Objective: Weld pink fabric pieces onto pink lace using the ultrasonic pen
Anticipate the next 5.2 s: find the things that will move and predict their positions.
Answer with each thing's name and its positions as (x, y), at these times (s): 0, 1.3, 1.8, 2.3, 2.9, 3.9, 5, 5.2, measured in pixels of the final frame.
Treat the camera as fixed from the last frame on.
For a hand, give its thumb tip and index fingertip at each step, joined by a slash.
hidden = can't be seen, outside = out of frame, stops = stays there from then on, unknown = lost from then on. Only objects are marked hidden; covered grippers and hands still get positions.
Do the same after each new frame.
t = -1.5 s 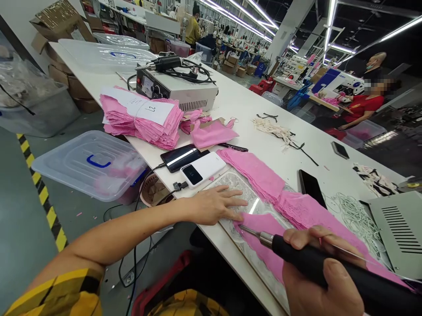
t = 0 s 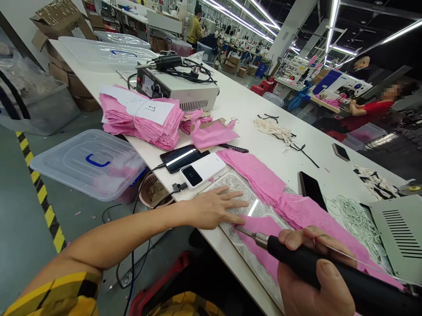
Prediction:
black ultrasonic welding pen: (323, 269) hidden hidden (367, 307) (324, 262) (361, 270) outside outside
left hand: (220, 217)/(241, 224) (212, 204)/(241, 217) (218, 210)/(239, 219) (218, 214)/(239, 220) (221, 216)/(241, 221) (219, 215)/(240, 220) (264, 232)/(267, 230) (265, 232)/(268, 230)

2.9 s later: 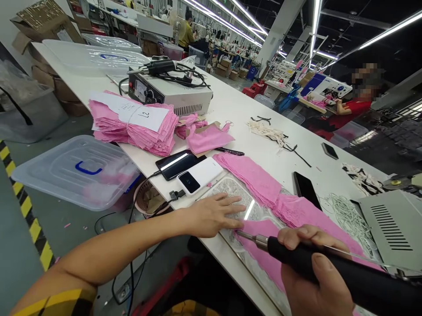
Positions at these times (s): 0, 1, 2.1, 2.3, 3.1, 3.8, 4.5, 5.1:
black ultrasonic welding pen: (326, 267) (361, 273) outside (418, 265) (415, 262) outside outside outside
left hand: (221, 222)/(241, 226) (219, 221)/(240, 225) (265, 236)/(267, 233) (265, 236)/(268, 233) (264, 235)/(269, 232) (272, 233)/(279, 230) (267, 235)/(277, 230) (318, 305)/(324, 281)
right hand: (315, 252)/(315, 247) (347, 255)/(347, 250) (355, 230)/(358, 226) (354, 228)/(357, 225) (346, 226)/(348, 228) outside outside outside

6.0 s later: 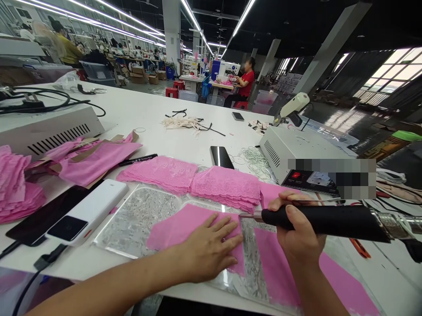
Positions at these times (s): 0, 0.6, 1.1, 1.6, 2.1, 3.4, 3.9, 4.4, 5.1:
black ultrasonic welding pen: (330, 221) (348, 232) (338, 231) (337, 231) (335, 230) (326, 220) (323, 221) (320, 221) (301, 204)
left hand: (240, 261)/(243, 236) (246, 304)/(246, 269) (248, 314)/(250, 278) (244, 313)/(249, 280) (247, 315)/(249, 281) (211, 280)/(221, 257) (164, 258)/(176, 235) stops
right hand: (285, 204)/(289, 201) (313, 223)/(310, 214) (300, 226)/(295, 218) (303, 229)/(294, 219) (299, 228)/(292, 222) (298, 212)/(296, 208) (288, 215)/(285, 209) (288, 214)/(285, 210) (271, 198)/(273, 194)

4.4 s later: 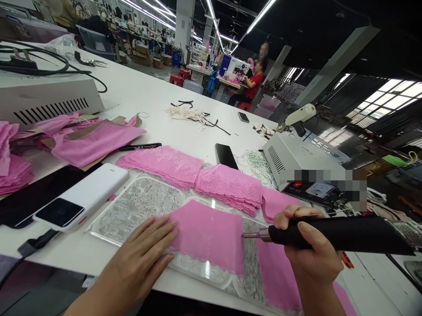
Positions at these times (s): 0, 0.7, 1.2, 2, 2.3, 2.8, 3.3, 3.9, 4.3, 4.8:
black ultrasonic welding pen: (336, 234) (320, 216) (304, 209) (293, 206) (277, 199) (274, 199) (258, 195) (237, 195) (234, 195) (228, 198)
left hand: (167, 251)/(181, 231) (167, 250)/(181, 232) (166, 250)/(179, 232) (166, 250)/(178, 231) (167, 251)/(176, 234) (167, 251)/(176, 235) (155, 262)/(164, 239) (157, 264)/(163, 240) stops
right hand: (302, 223)/(299, 219) (287, 205)/(288, 201) (273, 200)/(275, 196) (266, 196)/(268, 194) (247, 191)/(251, 190) (246, 192)/(249, 191) (236, 187)/(239, 184) (213, 189)/(217, 186) (213, 190)/(217, 187) (204, 192)/(210, 189)

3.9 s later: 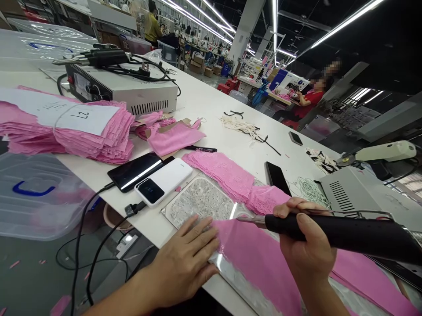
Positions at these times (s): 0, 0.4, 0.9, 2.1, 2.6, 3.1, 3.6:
black ultrasonic welding pen: (336, 233) (331, 232) (325, 232) (302, 232) (300, 235) (305, 236) hidden
left hand: (218, 264)/(222, 243) (219, 264)/(222, 242) (216, 262)/(221, 243) (209, 268)/(216, 248) (209, 268)/(217, 248) (208, 265)/(217, 248) (230, 276)/(255, 280)
right hand: (298, 214)/(299, 212) (296, 214)/(300, 213) (288, 214)/(291, 213) (270, 216)/(274, 216) (271, 219)/(272, 217) (268, 219)/(272, 218) outside

